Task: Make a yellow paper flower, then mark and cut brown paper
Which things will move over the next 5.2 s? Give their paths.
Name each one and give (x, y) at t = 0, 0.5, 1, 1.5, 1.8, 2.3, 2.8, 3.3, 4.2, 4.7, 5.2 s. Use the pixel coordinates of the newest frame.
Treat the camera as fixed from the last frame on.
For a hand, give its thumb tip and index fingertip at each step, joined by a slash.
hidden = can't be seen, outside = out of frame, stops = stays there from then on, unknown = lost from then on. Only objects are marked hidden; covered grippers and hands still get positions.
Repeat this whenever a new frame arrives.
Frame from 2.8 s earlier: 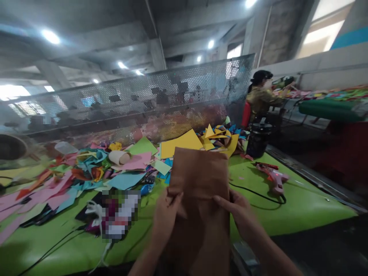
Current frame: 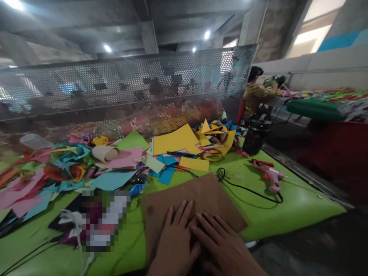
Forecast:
brown paper sheet: (193, 219) (191, 215) (192, 218) (187, 228) (186, 229) (187, 229) (191, 232) (197, 236) (195, 213) (190, 241) (185, 255)
left hand: (199, 238)/(203, 212) (181, 258)/(183, 221) (156, 268)/(172, 231) (179, 261)/(180, 226) (188, 239)/(192, 212) (187, 238)/(193, 213) (190, 241)/(196, 216) (194, 251)/(193, 214) (157, 207)/(159, 195) (169, 209)/(175, 204) (177, 207)/(185, 210)
right hand: (208, 259)/(190, 227) (233, 245)/(222, 214) (237, 243)/(224, 221) (229, 262)/(212, 248) (230, 273)/(212, 235) (218, 242)/(208, 211) (207, 215)/(198, 196) (195, 209)/(196, 195) (207, 199)/(205, 190) (209, 185)/(208, 185) (188, 198)/(182, 190)

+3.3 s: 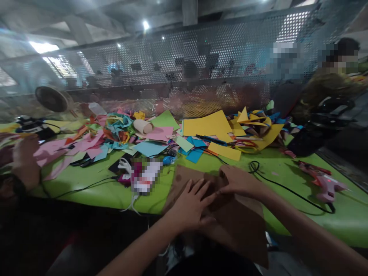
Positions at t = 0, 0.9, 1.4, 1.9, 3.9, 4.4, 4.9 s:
brown paper sheet: (219, 211) (223, 191) (216, 210) (212, 218) (195, 177) (197, 166) (237, 201)
left hand: (214, 221)/(218, 193) (190, 176)/(189, 168) (201, 180)/(204, 179) (208, 180)/(215, 186) (172, 184)/(176, 185) (200, 202)/(195, 195) unknown
right hand: (219, 190)/(222, 179) (239, 183)/(235, 175) (244, 171)/(241, 171) (222, 176)/(216, 168) (264, 132)/(257, 142) (237, 172)/(235, 165) (243, 161)/(236, 163)

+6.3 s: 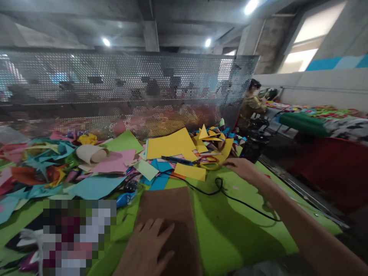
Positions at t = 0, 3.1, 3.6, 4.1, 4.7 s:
brown paper sheet: (168, 234) (165, 221) (165, 221) (165, 221) (174, 246)
right hand: (227, 166)/(220, 165) (245, 161)/(242, 158) (199, 159)/(199, 160) unknown

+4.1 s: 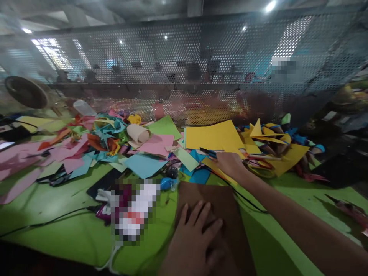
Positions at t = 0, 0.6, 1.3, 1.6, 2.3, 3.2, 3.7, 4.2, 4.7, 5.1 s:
brown paper sheet: (214, 234) (224, 255) (217, 256) (218, 258) (225, 256) (225, 258) (230, 262) (231, 268) (232, 257) (232, 257)
yellow pencil: hidden hidden hidden hidden hidden hidden hidden (228, 182) (253, 191) (264, 203)
left hand: (221, 254)/(224, 221) (233, 260)/(230, 224) (200, 217)/(188, 185) (195, 200)/(175, 176) (203, 203)/(189, 182) (206, 205)/(208, 200) (195, 213)/(195, 194) (217, 240)/(215, 214) (219, 245)/(216, 215) (218, 242)/(216, 214)

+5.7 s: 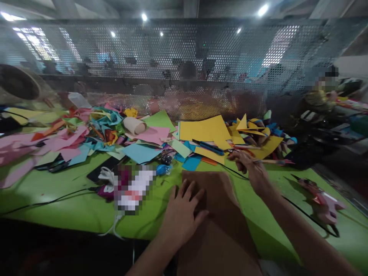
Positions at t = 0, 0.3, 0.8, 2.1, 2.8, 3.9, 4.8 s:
yellow pencil: (244, 156) (208, 165) (202, 170) (201, 171) (210, 172) (233, 176) (248, 182)
right hand: (239, 154)/(230, 161) (198, 165)/(197, 166) (192, 170)/(196, 171) (193, 170)/(195, 173) (199, 170)/(201, 173) (221, 173)/(223, 177) (234, 177)/(236, 180)

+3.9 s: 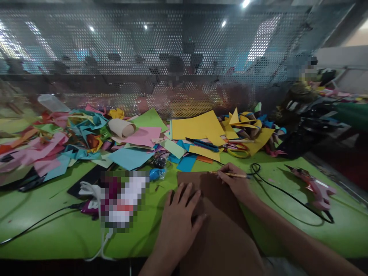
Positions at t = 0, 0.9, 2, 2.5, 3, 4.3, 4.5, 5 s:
brown paper sheet: (213, 226) (213, 226) (213, 226) (221, 242) (220, 252) (233, 229) (222, 237) (227, 256)
yellow pencil: (230, 174) (245, 178) (253, 186) (284, 204) hidden (252, 123) (268, 166) (234, 184)
left hand: (202, 213)/(201, 191) (201, 213)/(201, 191) (200, 212)/(201, 191) (199, 202)/(202, 192) (200, 185)/(203, 166) (198, 205)/(199, 204) (190, 216)/(186, 198) (184, 238)/(184, 213)
right hand: (218, 172)/(220, 175) (231, 174)/(233, 177) (238, 180)/(241, 185) (264, 189)/(253, 188) outside (249, 132)/(239, 129) (268, 141)/(243, 157) (237, 171)/(227, 184)

